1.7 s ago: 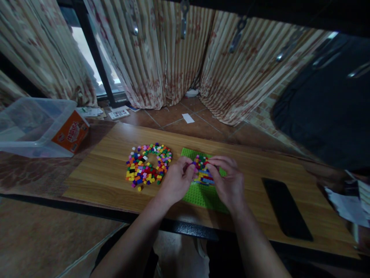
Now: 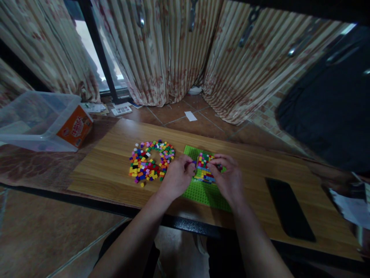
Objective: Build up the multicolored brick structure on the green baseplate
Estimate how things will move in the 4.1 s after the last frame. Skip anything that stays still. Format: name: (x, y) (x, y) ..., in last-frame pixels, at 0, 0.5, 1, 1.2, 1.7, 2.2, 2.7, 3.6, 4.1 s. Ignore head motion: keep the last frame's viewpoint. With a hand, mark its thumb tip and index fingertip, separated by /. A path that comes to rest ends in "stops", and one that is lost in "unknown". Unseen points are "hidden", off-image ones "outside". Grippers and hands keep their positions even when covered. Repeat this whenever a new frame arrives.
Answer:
purple toy brick: (193, 164) (194, 164) (199, 162) (199, 163) (200, 162) (212, 166) (211, 167) (209, 163) hidden
left hand: (194, 166)/(195, 168) (194, 167)/(196, 168) (199, 166)/(202, 168) (199, 167)/(203, 169) (198, 166)/(200, 169) (191, 165)/(193, 166) (192, 165)/(194, 167) stops
right hand: (210, 163)/(208, 166) (209, 163)/(207, 166) (203, 165)/(199, 162) (203, 164)/(198, 164) (203, 165)/(200, 164) (216, 166)/(211, 167) (211, 168)/(210, 170) (212, 162)/(212, 160) (210, 162)/(211, 160)

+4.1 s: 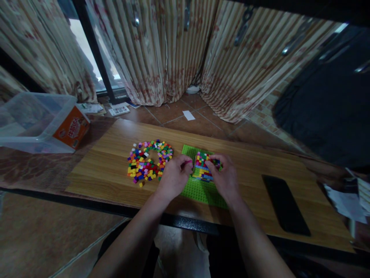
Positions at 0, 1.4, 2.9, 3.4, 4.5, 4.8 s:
pink toy brick: hidden (191, 163) (193, 164) (201, 163) (215, 166) (212, 166)
left hand: (192, 165)/(194, 166) (192, 164)/(194, 157) (195, 165)/(196, 158) (201, 166)/(203, 159) (195, 161)/(196, 159) (196, 161)/(197, 160)
right hand: (208, 161)/(209, 159) (212, 167)/(211, 169) (216, 163)/(215, 166) (203, 165)/(199, 164) (217, 167)/(215, 167) (213, 167)/(213, 168)

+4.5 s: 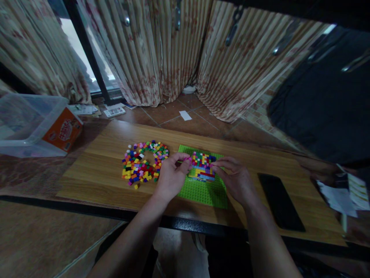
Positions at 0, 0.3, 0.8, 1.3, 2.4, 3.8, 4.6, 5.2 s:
magenta toy brick: (190, 160) (192, 161) (191, 161) (193, 163) (193, 163) (192, 164) (192, 163) (200, 165)
left hand: (191, 161)/(192, 159) (192, 161)/(192, 160) (192, 162)/(193, 160) (195, 164)/(196, 162) (197, 166)/(197, 162) (192, 164)/(194, 161) (193, 166)/(195, 163) (200, 169)/(204, 168)

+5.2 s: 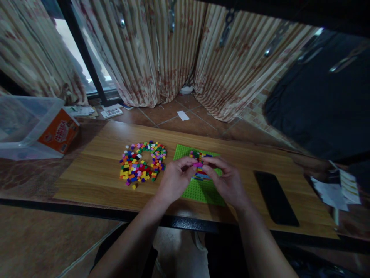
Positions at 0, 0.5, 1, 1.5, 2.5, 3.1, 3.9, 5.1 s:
magenta toy brick: (197, 164) (205, 169) (213, 167) (207, 166) (209, 166) (209, 168) hidden hidden
left hand: (197, 168)/(201, 167) (205, 172)/(209, 169) (189, 162)/(191, 158) (192, 165)/(193, 162) (191, 167)/(194, 162) (191, 167)/(193, 162) (151, 154)/(153, 151) (134, 148)/(134, 147)
right hand: (206, 167)/(202, 161) (207, 173)/(205, 174) (215, 167)/(214, 172) (207, 168)/(211, 175) (211, 166)/(209, 171) (210, 166)/(210, 171) (216, 160)/(213, 166) (155, 170)/(152, 169)

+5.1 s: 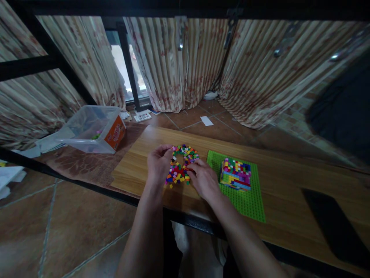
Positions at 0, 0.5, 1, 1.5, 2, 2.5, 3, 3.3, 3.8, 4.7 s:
small orange-red toy brick: (186, 168) (206, 163) (257, 178) (249, 172) hidden hidden hidden hidden hidden hidden
left hand: (175, 150)/(174, 148) (191, 154)/(191, 152) (209, 161)/(210, 161) (216, 167)/(220, 167) (215, 167)/(219, 167) (214, 167)/(218, 167) (219, 172)/(222, 171) (216, 174)/(218, 171) (211, 173)/(216, 171) (208, 166)/(211, 167)
right hand: (188, 171)/(185, 171) (209, 166)/(205, 166) (259, 176)/(254, 179) (248, 173)/(247, 172) (253, 167)/(250, 174) (247, 171)/(244, 175) (250, 171)/(244, 179) (253, 168)/(247, 180) (256, 165)/(248, 172) (264, 161)/(258, 164)

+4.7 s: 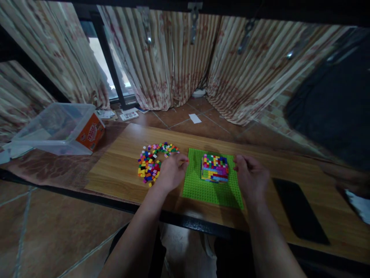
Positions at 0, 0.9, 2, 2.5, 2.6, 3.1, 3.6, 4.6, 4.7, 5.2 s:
small orange-red toy brick: hidden (229, 164) (228, 173) hidden hidden hidden hidden hidden hidden hidden
left hand: (187, 163)/(190, 164) (212, 162)/(213, 167) (207, 167)/(209, 168) (206, 168)/(209, 167) (205, 167)/(209, 167) (180, 159)/(183, 159) (175, 169)/(182, 167) (221, 172)/(223, 170) (223, 173)/(225, 170) (220, 173)/(221, 163)
right hand: (237, 156)/(233, 159) (230, 166)/(229, 166) (226, 176)/(229, 173) (225, 168)/(225, 173) (224, 168)/(225, 173) (223, 170)/(224, 173) (232, 163)/(232, 172) (232, 161)/(228, 167) (231, 162)/(227, 167) (223, 166)/(223, 165)

